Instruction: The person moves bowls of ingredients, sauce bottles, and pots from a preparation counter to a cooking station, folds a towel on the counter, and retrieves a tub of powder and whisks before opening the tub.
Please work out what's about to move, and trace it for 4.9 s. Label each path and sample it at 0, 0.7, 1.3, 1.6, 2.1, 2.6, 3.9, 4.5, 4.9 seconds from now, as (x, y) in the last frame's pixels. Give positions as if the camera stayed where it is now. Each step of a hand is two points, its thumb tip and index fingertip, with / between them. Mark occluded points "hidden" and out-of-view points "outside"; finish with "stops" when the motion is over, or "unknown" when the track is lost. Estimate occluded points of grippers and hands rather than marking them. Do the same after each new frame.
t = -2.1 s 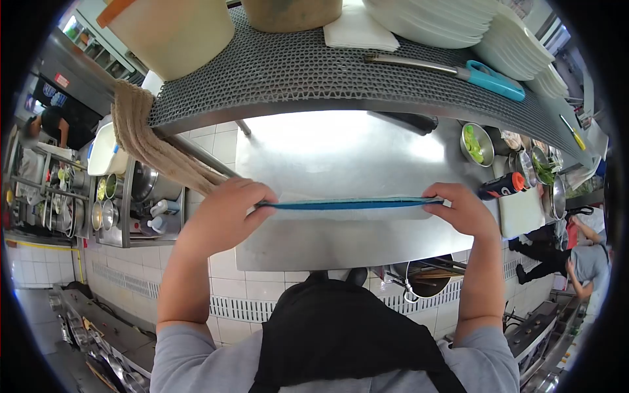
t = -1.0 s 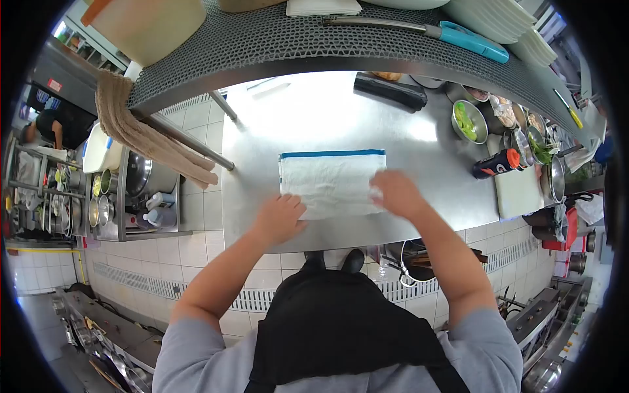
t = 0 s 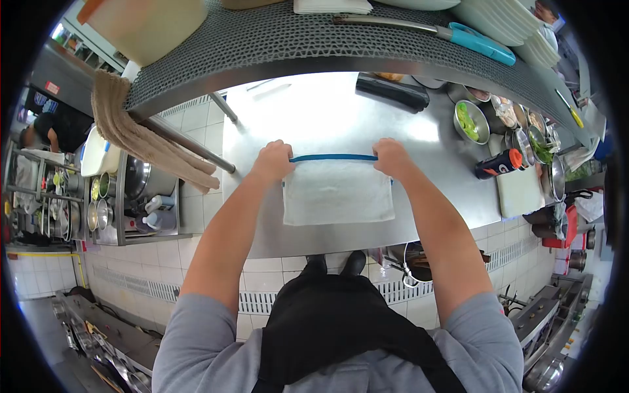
white towel with blue trim: (337, 189) (337, 207) (337, 207) (336, 206) (344, 199) (355, 222) (270, 344) (243, 385) outside
left hand: (290, 165)/(288, 158) (284, 225)/(287, 219) (290, 195)/(287, 189) (288, 197)/(284, 191) (241, 192)/(245, 156) (302, 217)/(311, 216) (259, 360)/(243, 340) outside/(238, 382) outside
right hand: (382, 162)/(378, 156) (392, 218)/(390, 212) (380, 193)/(388, 184) (384, 199)/(389, 194) (450, 179)/(440, 165) (406, 197)/(406, 202) (269, 343)/(271, 336) outside (251, 380)/(247, 369)

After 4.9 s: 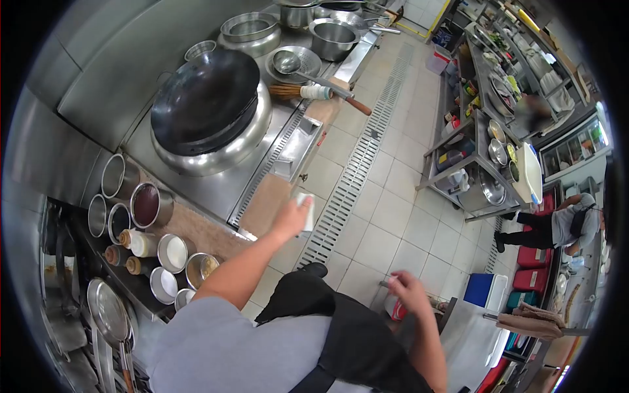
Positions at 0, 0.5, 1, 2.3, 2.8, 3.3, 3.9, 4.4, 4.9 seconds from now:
white towel with blue trim: (306, 211) (275, 188) (269, 201) stops
left hand: (310, 198)/(302, 208) (278, 180)/(264, 183) (305, 175)/(299, 146) (386, 347)/(393, 342) (381, 355)/(386, 351) (366, 253)/(368, 247) (372, 216)/(371, 212) (380, 169)/(374, 164) (374, 195)/(368, 199)
right hand: (389, 282)/(391, 275) (371, 340)/(371, 338) (363, 351)/(365, 350) (312, 376)/(308, 374) (297, 378)/(297, 375) (337, 356)/(333, 357) (384, 321)/(382, 324) (431, 259)/(431, 261) (464, 165)/(464, 166)

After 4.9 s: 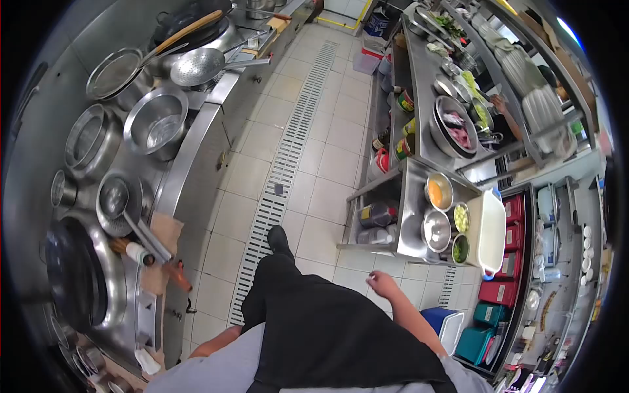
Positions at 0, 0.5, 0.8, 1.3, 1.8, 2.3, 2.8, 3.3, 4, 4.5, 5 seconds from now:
yellow and green powder tub: hidden hidden hidden hidden (386, 106) (346, 53) (330, 63) (300, 65) (252, 304) (168, 330) (136, 328)
round yellow lid: hidden hidden hidden hidden (387, 92) (354, 37) (333, 54) (302, 38) (219, 315) (133, 339) (120, 335)
bamboo wok brush with twine-bound handle: hidden (402, 90) (402, 90) (402, 90) (402, 90) (402, 90) (404, 92) (346, 56) (149, 123) (118, 211) (113, 210)
left hand: (245, 329)/(242, 330) (245, 256)/(242, 261) (253, 209)/(248, 216) (263, 197)/(256, 204) (302, 136)/(292, 132) (351, 60)/(340, 48) (339, 68)/(324, 65) (317, 71)/(283, 65) (258, 281)/(240, 328) (169, 309)/(168, 349) (136, 310)/(135, 339)
right hand: (365, 280)/(370, 275) (375, 139)/(381, 141) (411, 116)/(419, 127) (419, 117)/(424, 120) (379, 107)/(394, 105) (361, 44)/(356, 38) (393, 91)/(405, 93) (346, 59)/(349, 59) (192, 111)/(164, 114) (132, 202)/(129, 219) (117, 211)/(121, 219)

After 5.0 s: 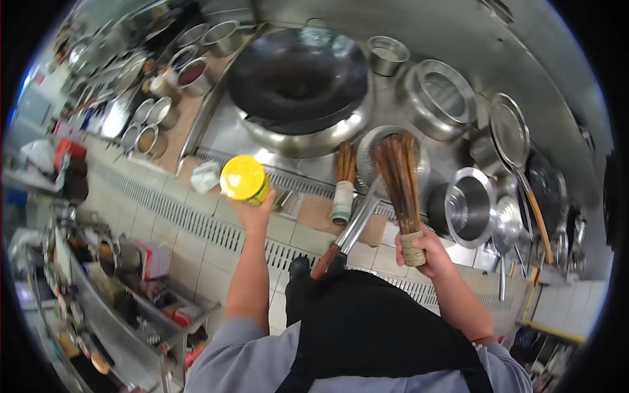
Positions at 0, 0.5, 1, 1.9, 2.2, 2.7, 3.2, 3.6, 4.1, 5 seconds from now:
bamboo wok brush with twine-bound handle: (404, 199) (394, 212) (405, 232) (339, 188) (338, 182) stops
bamboo wok brush with white handle: (344, 184) (344, 184) (340, 185) (310, 251) (488, 304) (551, 281) (545, 258) (546, 260) (546, 290) hidden
left hand: (275, 192)/(235, 182) (302, 244)/(288, 215) (340, 208)/(325, 183) (280, 302)/(278, 257) (418, 329)/(457, 305) (439, 306)/(441, 292) (424, 306)/(407, 293) (390, 321)/(373, 309) (304, 353)/(294, 343) (258, 164)/(244, 154)
right hand: (416, 242)/(398, 223) (393, 255)/(384, 236) (400, 268)/(396, 253) (325, 225)/(343, 202) (445, 327)/(451, 300) (538, 287)/(544, 287) (536, 271)/(541, 263) (536, 276)/(545, 271) (498, 289)/(506, 281) (256, 210)/(275, 163)

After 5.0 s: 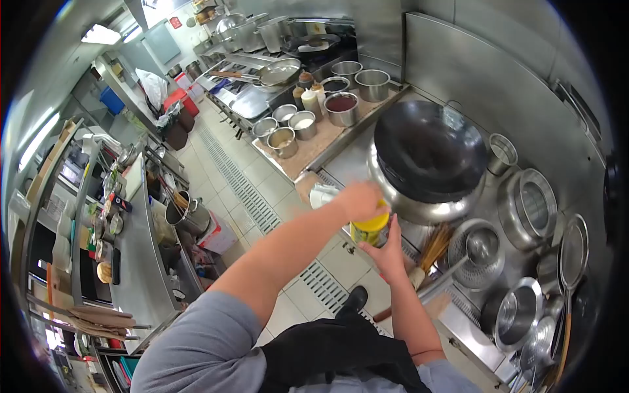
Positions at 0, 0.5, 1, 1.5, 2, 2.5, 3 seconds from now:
yellow and green powder tub: (371, 231) (364, 228) (352, 205) (295, 160) (225, 182) (228, 175) (233, 168)
round yellow lid: (371, 215) (359, 205) (305, 156) stops
left hand: (386, 208)/(377, 195) (378, 202)/(373, 190) (306, 172)/(307, 167) (272, 166)/(285, 137) (224, 176)/(223, 168) (225, 169)/(225, 161) (230, 165)/(230, 153)
right hand: (363, 244)/(396, 214) (351, 236)/(380, 212) (326, 199)/(370, 185) (265, 153)/(296, 126) (246, 139)/(244, 134) (280, 161)/(286, 158) (283, 154)/(284, 148)

